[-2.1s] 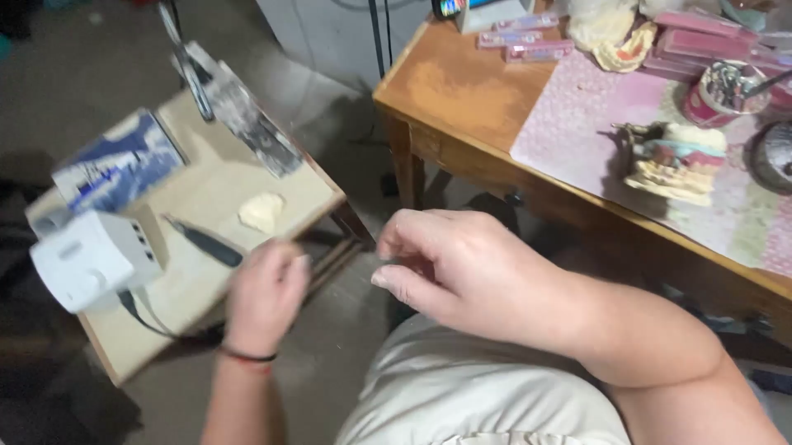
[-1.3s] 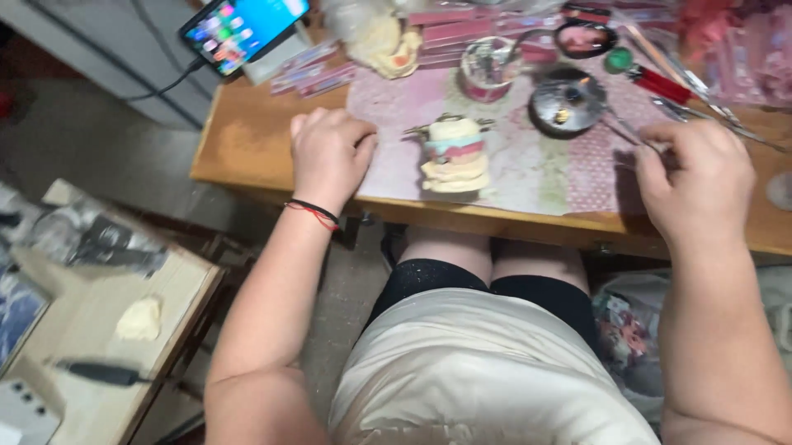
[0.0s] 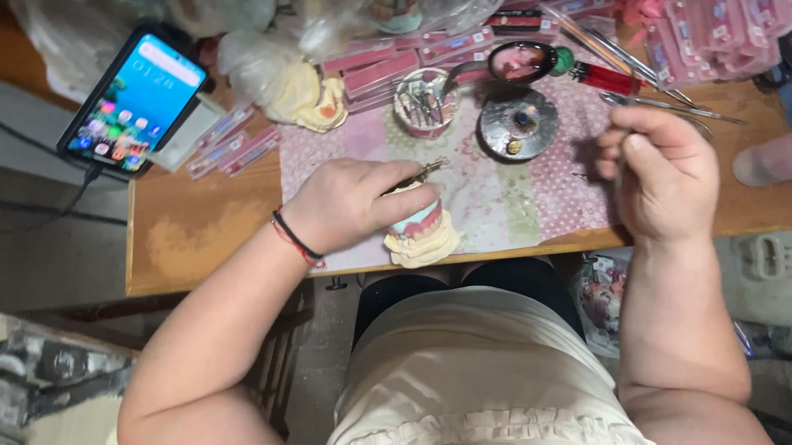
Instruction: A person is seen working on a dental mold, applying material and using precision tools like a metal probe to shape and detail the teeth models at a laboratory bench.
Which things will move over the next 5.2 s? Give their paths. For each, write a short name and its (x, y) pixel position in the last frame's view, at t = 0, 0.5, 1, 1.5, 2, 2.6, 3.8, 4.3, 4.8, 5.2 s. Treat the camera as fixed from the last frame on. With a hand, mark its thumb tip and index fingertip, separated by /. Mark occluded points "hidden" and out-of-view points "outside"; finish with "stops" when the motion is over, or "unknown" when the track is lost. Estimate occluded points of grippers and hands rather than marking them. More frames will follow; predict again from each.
hinged dental articulator with plaster casts and wax denture: (418, 225) (415, 195) (485, 217) (477, 223) (477, 225) (477, 225) (473, 228) stops
metal wax spatula: (615, 130) (590, 155) (591, 148) (591, 146) (590, 144) (589, 146) (591, 149) (531, 219) (527, 216) (524, 215)
left hand: (403, 186)/(431, 191) (416, 205)/(403, 136) (479, 208)/(479, 150) (476, 211)/(479, 148) (474, 215)/(483, 154) (474, 215)/(491, 152) (473, 218)/(488, 160) (468, 216)/(486, 162) (469, 216)/(483, 156) (468, 217)/(482, 156)
right hand: (625, 140)/(618, 116) (575, 140)/(559, 121) (583, 144)/(582, 138) (586, 142)/(581, 136) (587, 143)/(582, 138) (587, 143)/(583, 138) (584, 146)/(581, 139) (538, 233)/(513, 215) (525, 217)/(508, 216) (528, 224)/(509, 215)

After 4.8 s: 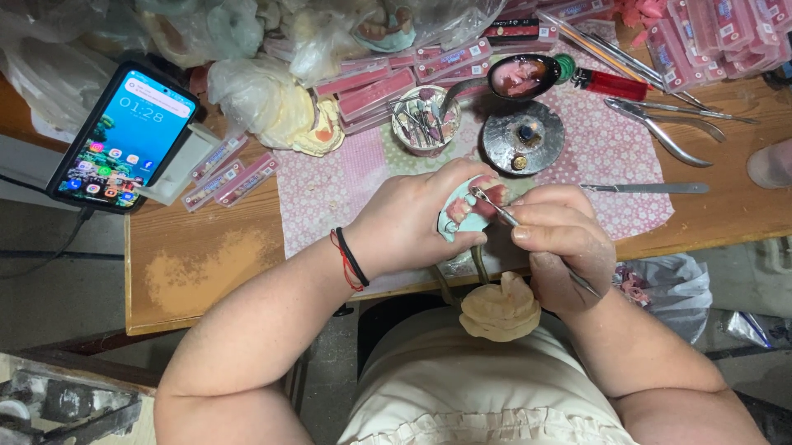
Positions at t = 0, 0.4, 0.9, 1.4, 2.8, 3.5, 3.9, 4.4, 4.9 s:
metal wax spatula: (538, 244) (535, 243) (598, 170) (596, 163) (579, 221) (540, 238) stops
right hand: (536, 242)/(517, 241) (540, 251)/(518, 240) (594, 163)/(585, 155) (596, 158)/(582, 150) (592, 236)/(565, 218) (548, 240)/(524, 237) (545, 236)/(526, 240) (550, 245)/(528, 241) (544, 251)/(524, 237)

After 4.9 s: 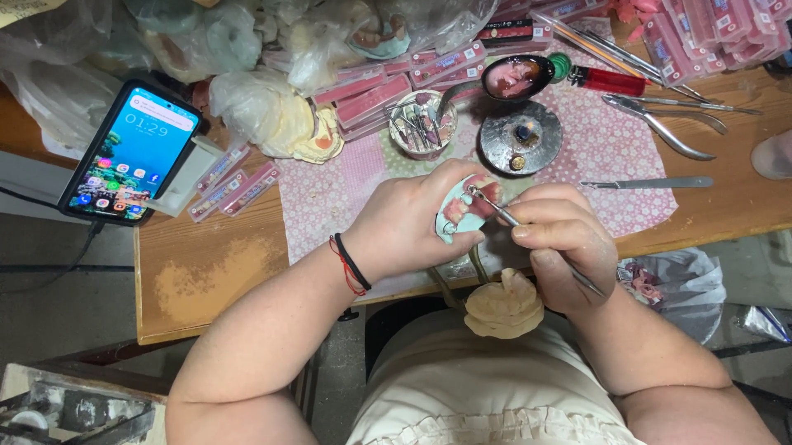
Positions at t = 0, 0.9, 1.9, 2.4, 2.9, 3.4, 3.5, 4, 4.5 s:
hinged dental articulator with plaster casts and wax denture: (479, 250) (479, 247) (352, 219) (221, 288) (221, 298) (279, 281) (307, 271) (445, 228) (444, 232)
metal wax spatula: (537, 242) (629, 129) (584, 145) (609, 151) stops
small artificial tooth: hidden hidden hidden hidden (332, 218) (403, 207) (419, 204) (511, 189) (495, 206)
left hand: (475, 236)/(480, 175) (472, 239)/(479, 173) (359, 203)/(313, 129) (215, 269)/(162, 224) (218, 281)/(166, 237) (276, 265)/(232, 210) (306, 255)/(268, 195) (452, 209)/(451, 134) (444, 217)/(453, 160)
right hand: (542, 250)/(521, 237) (619, 128)/(610, 108) (600, 154)/(592, 145) (370, 243)/(371, 234) (339, 219)/(328, 212) (389, 191)/(382, 184) (414, 192)/(407, 185) (524, 201)/(518, 188) (542, 204)/(549, 198)

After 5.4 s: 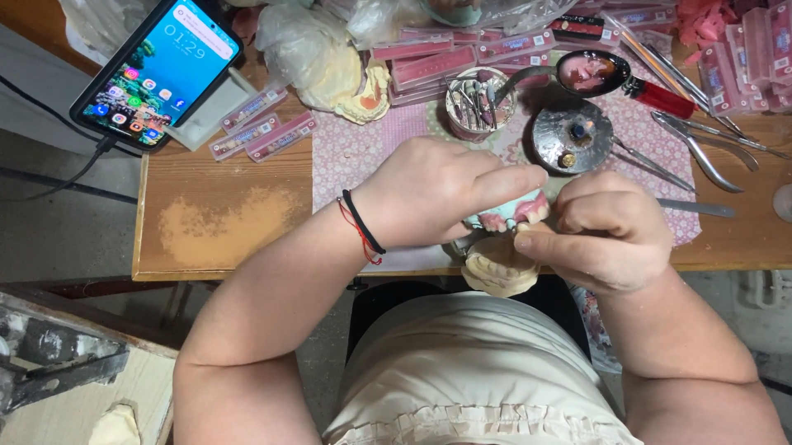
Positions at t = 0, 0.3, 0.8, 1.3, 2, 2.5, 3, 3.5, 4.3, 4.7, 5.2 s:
hinged dental articulator with plaster casts and wax denture: (505, 241) (505, 241) (506, 242) (506, 244) (495, 230) (483, 217) (475, 213) stops
small artificial tooth: (522, 226) (523, 226) (523, 226) hidden hidden hidden hidden (479, 147) stops
left hand: (494, 212)/(535, 176) (489, 211)/(537, 180) (497, 211)/(534, 182) (493, 209)/(536, 184) (484, 212)/(508, 172) (487, 198)/(496, 152) (491, 197)/(497, 130) (496, 196)/(491, 129) (494, 197)/(488, 138) (493, 197)/(492, 136) (496, 199)/(492, 131)
right hand: (516, 228)/(540, 226) (520, 229)/(537, 230) (518, 233)/(538, 239) (510, 248)/(518, 238) (517, 227)/(524, 202) (505, 205)/(501, 192) (494, 155)/(485, 149) (490, 135)/(482, 135) (492, 140)/(482, 137) stops

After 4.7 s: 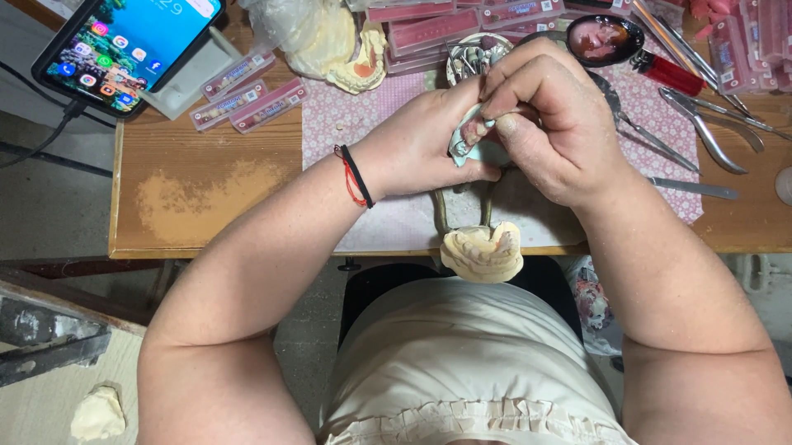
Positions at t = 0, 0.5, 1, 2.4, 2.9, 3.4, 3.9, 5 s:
hinged dental articulator with plaster casts and wax denture: (476, 198) (475, 199) (485, 170) (490, 174) (491, 167) (489, 173) (464, 125) (509, 229)
left hand: (495, 177)/(497, 112) (498, 180)/(497, 106) (500, 163)/(501, 80) (505, 175)/(504, 93) (505, 167)/(495, 88) (508, 169)/(497, 88) (485, 110)/outside (510, 168)/(543, 167)
right hand: (503, 111)/(490, 110) (506, 116)/(489, 109) (593, 128)/(613, 106) (736, 26)/(715, 62) (631, 71)/(650, 46) (544, 158)/(556, 158) unknown

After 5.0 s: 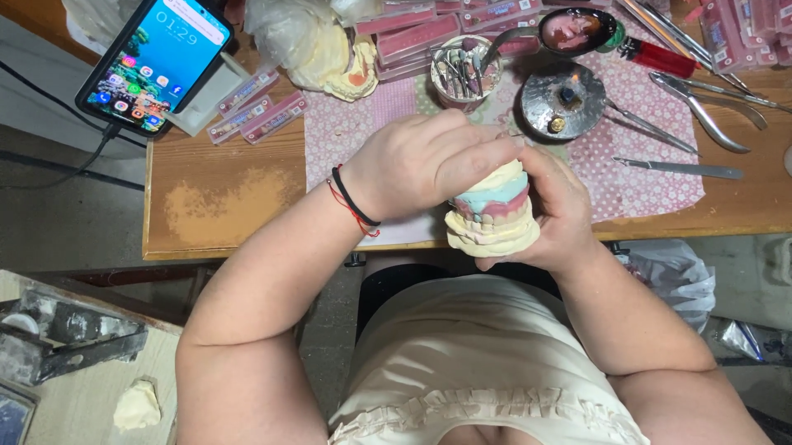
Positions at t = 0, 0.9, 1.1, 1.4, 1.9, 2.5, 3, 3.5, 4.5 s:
left hand: (487, 149)/(515, 143) (462, 201)/(499, 151) (464, 203)/(499, 161) (465, 200)/(499, 164) (471, 199)/(506, 164) (475, 198)/(504, 168) (471, 201)/(499, 169) (472, 202)/(501, 169) (462, 201)/(507, 169)
right hand: (482, 270)/(510, 147) (477, 264)/(511, 147) (475, 262)/(501, 145) (475, 262)/(499, 144) (474, 258)/(499, 143) (469, 255)/(495, 146) (469, 255)/(493, 146) (471, 258)/(498, 147) (483, 263)/(496, 151)

